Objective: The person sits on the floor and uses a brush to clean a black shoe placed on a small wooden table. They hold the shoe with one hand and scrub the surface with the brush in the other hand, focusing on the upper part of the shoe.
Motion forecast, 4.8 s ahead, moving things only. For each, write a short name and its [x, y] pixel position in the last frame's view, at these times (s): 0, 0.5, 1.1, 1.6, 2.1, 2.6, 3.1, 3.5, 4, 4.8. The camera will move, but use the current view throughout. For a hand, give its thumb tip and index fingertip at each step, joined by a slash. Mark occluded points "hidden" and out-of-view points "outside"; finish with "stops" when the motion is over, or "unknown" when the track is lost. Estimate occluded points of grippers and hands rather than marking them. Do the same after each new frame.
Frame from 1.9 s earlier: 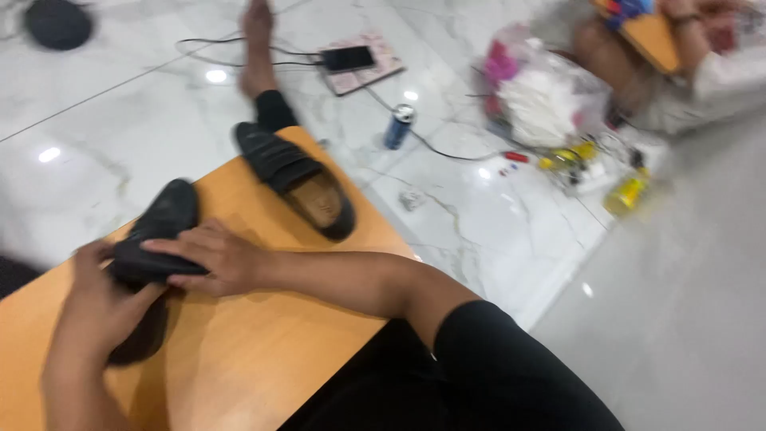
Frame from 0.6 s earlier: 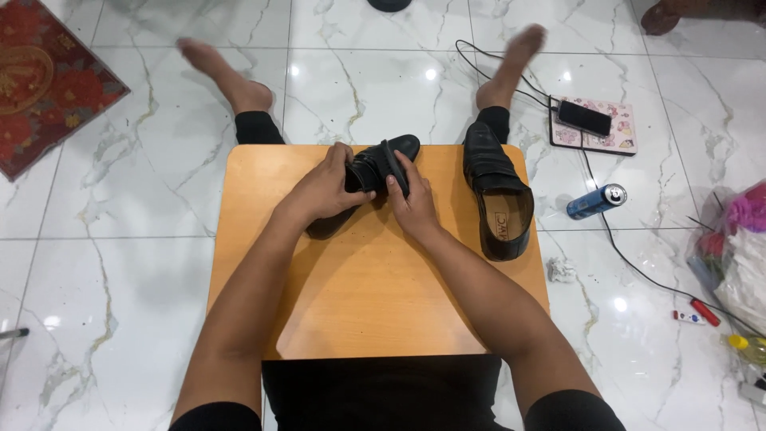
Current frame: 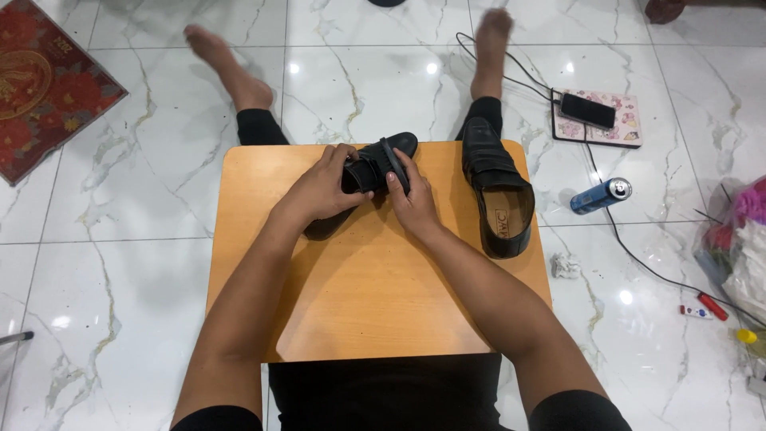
left hand: [361, 196]/[354, 159] [359, 197]/[355, 160] [360, 197]/[355, 159] [359, 197]/[353, 158] [359, 196]/[355, 157] [386, 270]/[398, 224] [370, 313]/[396, 327] [373, 227]/[361, 168] [374, 193]/[363, 153] [375, 193]/[366, 155]
right hand: [392, 172]/[393, 150] [392, 173]/[392, 149] [392, 172]/[394, 149] [389, 174]/[390, 148] [392, 174]/[389, 151] [397, 173]/[400, 150] [394, 175]/[395, 153] [398, 171]/[402, 146] [396, 167]/[407, 142] [396, 167]/[408, 141]

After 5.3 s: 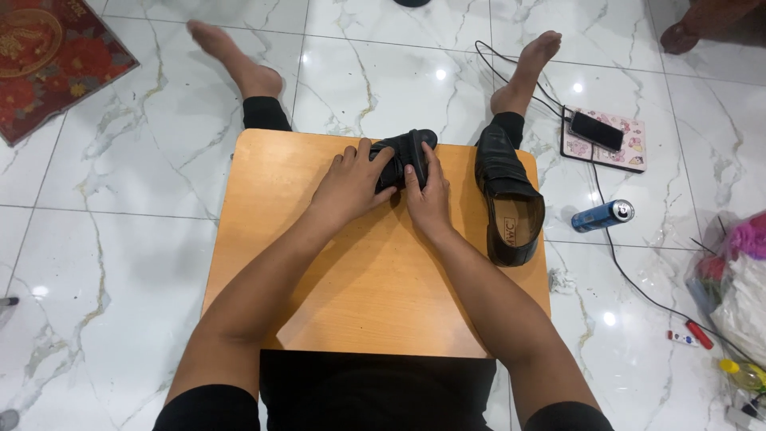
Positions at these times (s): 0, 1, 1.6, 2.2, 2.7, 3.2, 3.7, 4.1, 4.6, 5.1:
black shoe brush: [416, 159] [415, 160] [415, 157] [417, 158] [416, 157] [416, 158] [416, 160] [415, 158] [422, 165] [455, 229]
left hand: [388, 189]/[386, 153] [387, 190]/[381, 152] [390, 190]/[382, 146] [391, 185]/[378, 152] [389, 188]/[376, 157] [389, 190]/[376, 164] [392, 191]/[378, 169] [390, 190]/[376, 168] [393, 188]/[382, 162] [395, 183]/[388, 153]
right hand: [411, 166]/[423, 142] [409, 166]/[421, 144] [408, 167]/[421, 140] [411, 165]/[423, 140] [411, 165]/[423, 141] [409, 167]/[422, 142] [411, 166]/[422, 144] [410, 166]/[421, 143] [414, 166]/[431, 158] [443, 235]/[459, 226]

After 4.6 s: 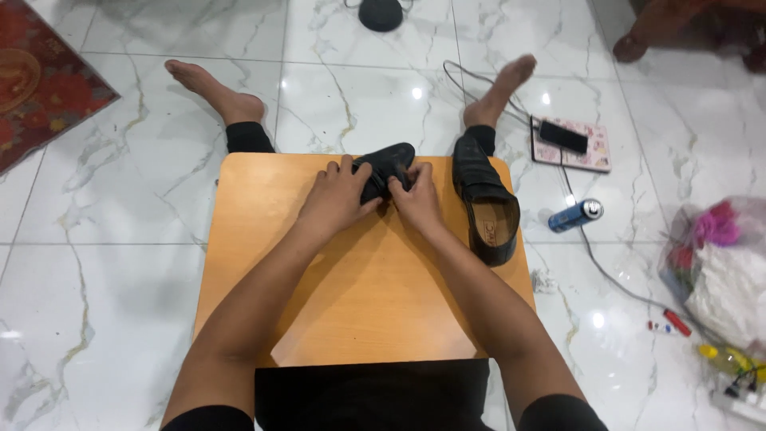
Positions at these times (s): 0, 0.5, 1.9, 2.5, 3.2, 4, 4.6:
black shoe brush: [401, 178] [435, 236] [386, 179] [385, 185] [380, 185] stops
right hand: [394, 180]/[409, 171] [424, 242]/[438, 233] [377, 182]/[385, 158] [378, 184]/[383, 161] [376, 188]/[382, 164] [364, 191]/[368, 167] [367, 190]/[371, 166]

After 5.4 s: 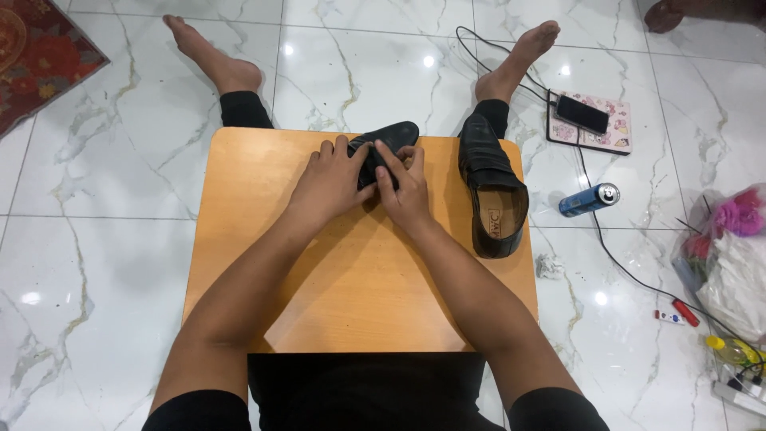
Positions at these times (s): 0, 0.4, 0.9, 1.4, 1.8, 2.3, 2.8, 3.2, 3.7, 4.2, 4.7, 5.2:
black shoe brush: [383, 165] [392, 162] [395, 162] [399, 160] [410, 153] [397, 157] [405, 160] [407, 163] [398, 162] [410, 158] stops
black leather loafer: [361, 165] [363, 166] [365, 167] [368, 167] [367, 166] [366, 167] [368, 166] [379, 170] stops
left hand: [373, 186]/[362, 146] [375, 184]/[373, 136] [377, 185]/[372, 148] [376, 187]/[369, 153] [379, 186]/[370, 151] [381, 185]/[377, 139] [387, 186]/[380, 150] [392, 189]/[390, 132] [398, 186]/[392, 140] [395, 186]/[388, 144] [392, 190]/[384, 152] [392, 193]/[384, 153]
right hand: [379, 169]/[377, 141] [388, 160]/[385, 135] [392, 161]/[390, 136] [396, 159]/[394, 135] [415, 153]/[409, 131] [396, 156]/[399, 139] [406, 151]/[404, 137] [400, 163]/[406, 145] [404, 156]/[406, 140] [415, 155]/[409, 140] stops

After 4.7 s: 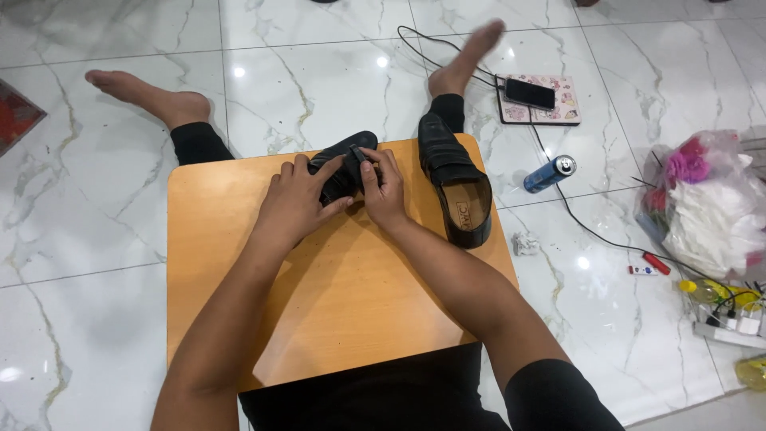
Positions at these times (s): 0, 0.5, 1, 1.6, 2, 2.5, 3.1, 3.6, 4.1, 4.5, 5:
black shoe brush: [363, 166] [363, 167] [366, 165] [354, 176] [359, 177] [356, 175] [349, 176] [364, 162] [355, 170] stops
left hand: [349, 199]/[336, 162] [349, 202]/[336, 164] [354, 198]/[342, 161] [344, 204]/[322, 154] [347, 204]/[329, 158] [347, 206]/[323, 161] [341, 202]/[323, 161] [355, 203]/[328, 153] [346, 203]/[321, 155] [342, 204]/[314, 171] [340, 205]/[310, 173]
right hand: [368, 162]/[357, 149] [369, 161]/[358, 150] [371, 159]/[363, 147] [360, 167]/[353, 152] [358, 179]/[356, 162] [350, 181]/[354, 161] [343, 194]/[350, 161] [358, 171]/[361, 148] [351, 181]/[353, 156] stops

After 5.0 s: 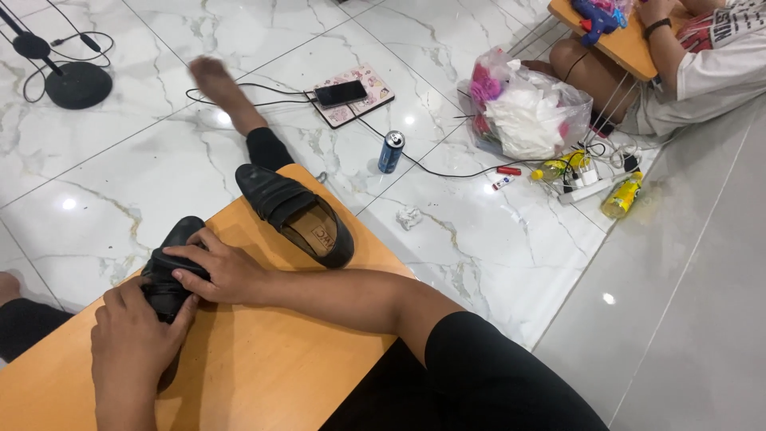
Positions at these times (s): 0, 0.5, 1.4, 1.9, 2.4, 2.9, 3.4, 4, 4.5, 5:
black shoe brush: [180, 265] [183, 263] [183, 268] [195, 251] [200, 254] [204, 250] [191, 260] [196, 243] [185, 227] [181, 258]
left hand: [193, 303]/[140, 291] [196, 301]/[136, 286] [193, 300]/[146, 288] [191, 296]/[155, 275] [192, 294]/[156, 273] [196, 297]/[159, 279] [192, 291]/[150, 274] [191, 293]/[147, 273] [192, 297]/[155, 277] [190, 302]/[153, 282]
right hand: [181, 277]/[171, 252] [184, 275]/[174, 250] [180, 276]/[163, 252] [191, 258]/[179, 238] [193, 259]/[191, 235] [197, 262]/[195, 238] [184, 269]/[175, 247] [192, 247]/[188, 229] [191, 209]/[167, 217] [167, 263]/[170, 246]

